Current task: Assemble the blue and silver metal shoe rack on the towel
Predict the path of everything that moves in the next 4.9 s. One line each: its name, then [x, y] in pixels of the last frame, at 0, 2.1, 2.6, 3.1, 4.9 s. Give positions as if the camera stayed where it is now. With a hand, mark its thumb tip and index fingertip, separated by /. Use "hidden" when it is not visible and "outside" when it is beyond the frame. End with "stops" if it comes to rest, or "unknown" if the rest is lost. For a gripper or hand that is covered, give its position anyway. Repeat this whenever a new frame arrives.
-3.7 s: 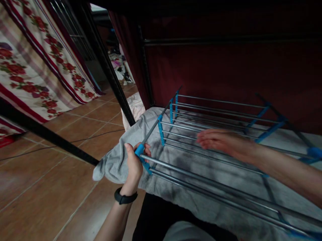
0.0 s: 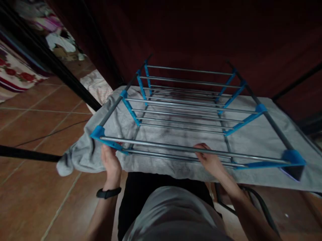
right hand: [197, 153]/[193, 152] [187, 157]/[182, 154] [186, 156]/[181, 154] [187, 159]/[177, 153] [182, 164]/[179, 161]

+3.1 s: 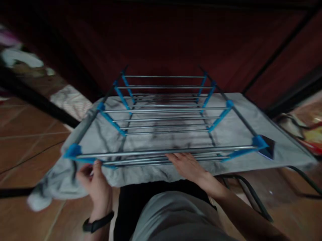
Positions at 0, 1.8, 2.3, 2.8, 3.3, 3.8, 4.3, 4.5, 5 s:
blue and silver metal shoe rack: [166, 122] [163, 122] [163, 122] [162, 124] [166, 128] [162, 130] stops
right hand: [175, 161]/[165, 157] [170, 168]/[167, 166] [169, 168]/[167, 166] [172, 167]/[165, 164] [173, 165]/[166, 159] [173, 165]/[167, 159] [174, 166]/[169, 160] [176, 166]/[171, 160] [177, 167]/[171, 158]

